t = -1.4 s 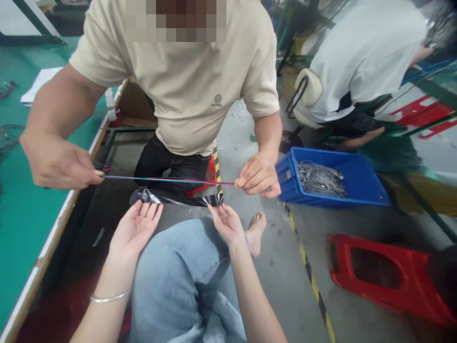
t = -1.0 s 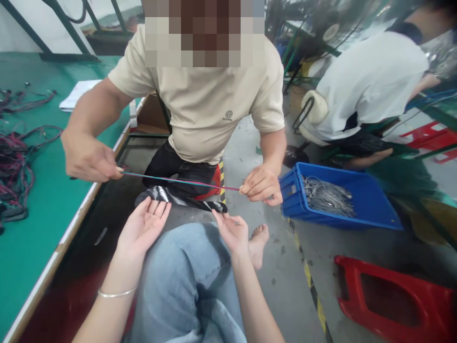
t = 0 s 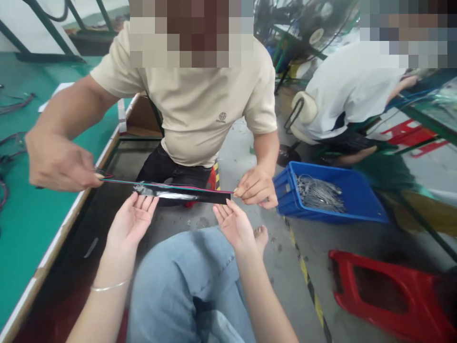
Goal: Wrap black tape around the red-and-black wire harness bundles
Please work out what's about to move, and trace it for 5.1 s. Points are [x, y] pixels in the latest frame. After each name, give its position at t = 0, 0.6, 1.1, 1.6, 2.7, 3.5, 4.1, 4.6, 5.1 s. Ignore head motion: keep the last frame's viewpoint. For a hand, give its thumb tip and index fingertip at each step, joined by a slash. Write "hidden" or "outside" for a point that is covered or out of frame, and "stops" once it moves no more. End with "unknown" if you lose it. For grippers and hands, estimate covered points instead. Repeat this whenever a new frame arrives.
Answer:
black tape strip: [183, 194] [187, 190] [187, 190] [186, 188] [183, 187] [182, 189] [180, 187] [181, 189] [191, 188]
left hand: [137, 195]/[140, 188] [142, 190]/[145, 183] [141, 190]/[144, 183] [142, 189]/[144, 183] [134, 185]/[134, 180] [128, 179]/[132, 175] [149, 187]/[157, 186] [179, 184]/[181, 182] [194, 185]/[193, 182]
right hand: [226, 202]/[228, 201] [229, 197]/[232, 197] [229, 196]/[230, 196] [229, 196]/[230, 195] [229, 198]/[228, 190] [230, 198]/[229, 191] [225, 194]/[221, 190] [212, 197]/[209, 193] [198, 180]/[196, 188]

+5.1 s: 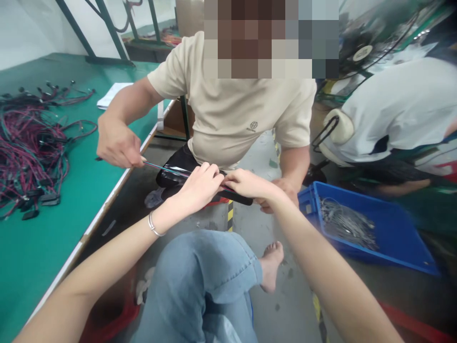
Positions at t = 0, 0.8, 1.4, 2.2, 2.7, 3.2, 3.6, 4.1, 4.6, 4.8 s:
black tape strip: [220, 190] [215, 188] [212, 185] [215, 186] [219, 187] [217, 184] [217, 181] [203, 178] [214, 180] [220, 178]
red, green and black wire harness: [196, 177] [209, 184] [205, 181] [209, 181] [213, 180] [213, 180] [211, 179] [196, 176] [211, 178] [218, 178]
left hand: [224, 187]/[222, 184] [210, 184]/[207, 184] [200, 179]/[198, 181] [207, 182]/[207, 179] [201, 192]/[220, 167] [204, 178]/[213, 171] [204, 180]/[197, 179] [172, 171]/[168, 170] [207, 187]/[207, 171] [218, 181]/[212, 177]
right hand: [227, 183]/[224, 190] [226, 184]/[227, 191] [239, 189]/[239, 195] [251, 196]/[246, 193] [243, 209]/[247, 185] [245, 196]/[243, 189] [252, 191]/[254, 195] [254, 189]/[258, 194] [228, 190]/[233, 183] [234, 182]/[238, 185]

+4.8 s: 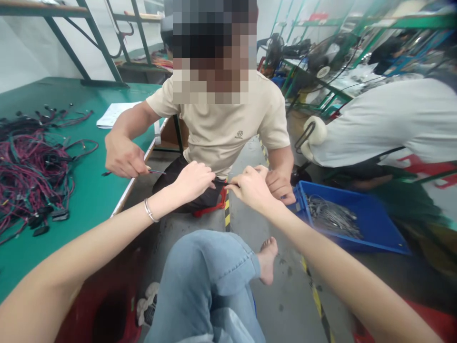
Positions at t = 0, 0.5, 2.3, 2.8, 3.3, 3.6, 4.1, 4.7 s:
black tape strip: [217, 182] [217, 181] [205, 186] [207, 186] [210, 179] [206, 186] [210, 187] [207, 181]
red, green and black wire harness: [215, 182] [213, 180] [201, 185] [203, 185] [203, 178] [199, 184] [199, 185] [198, 180]
left hand: [215, 184]/[210, 182] [210, 181]/[209, 181] [174, 166]/[193, 162] [187, 163]/[205, 166] [177, 167]/[194, 167] [173, 177]/[178, 175] [172, 180]/[176, 178] [172, 182]/[176, 181]

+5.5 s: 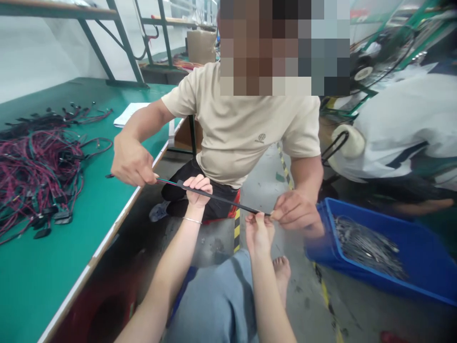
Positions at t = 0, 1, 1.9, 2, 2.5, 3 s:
black tape strip: [216, 198] [211, 219] [212, 209] [214, 208] [209, 208] [207, 206]
red, green and black wire harness: [211, 196] [205, 216] [207, 207] [208, 205] [203, 205] [201, 203]
left hand: [183, 177]/[190, 183] [179, 206]/[176, 208] [190, 205]/[192, 203] [191, 207]/[193, 205] [189, 198]/[188, 201] [182, 197]/[178, 196]
right hand: [258, 212]/[260, 219] [255, 229]/[257, 240] [260, 226]/[265, 231] [261, 225]/[265, 229] [260, 218]/[259, 226] [246, 220]/[246, 216]

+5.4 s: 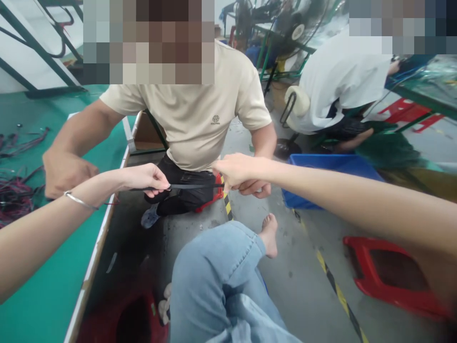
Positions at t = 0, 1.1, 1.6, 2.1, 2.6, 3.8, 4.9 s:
black tape strip: [183, 187] [173, 181] [172, 180] [171, 181] [173, 182] [181, 184] [179, 188]
red, green and black wire harness: [176, 187] [167, 181] [166, 181] [165, 181] [167, 182] [173, 184] [177, 187]
left hand: [172, 189]/[162, 192] [165, 184]/[155, 186] [161, 184]/[155, 187] [162, 182]/[153, 186] [162, 182]/[157, 187] [172, 186]/[174, 165] [216, 193]/[220, 191]

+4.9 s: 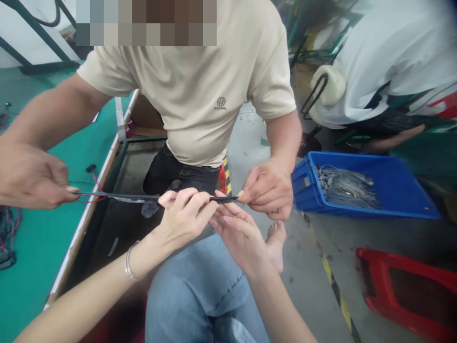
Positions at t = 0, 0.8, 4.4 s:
black tape strip: [157, 198] [166, 197] [150, 191]
red, green and black wire harness: [154, 197] [159, 196] [141, 191]
left hand: [209, 207]/[215, 204] [209, 216]/[215, 211] [117, 191]/[108, 192]

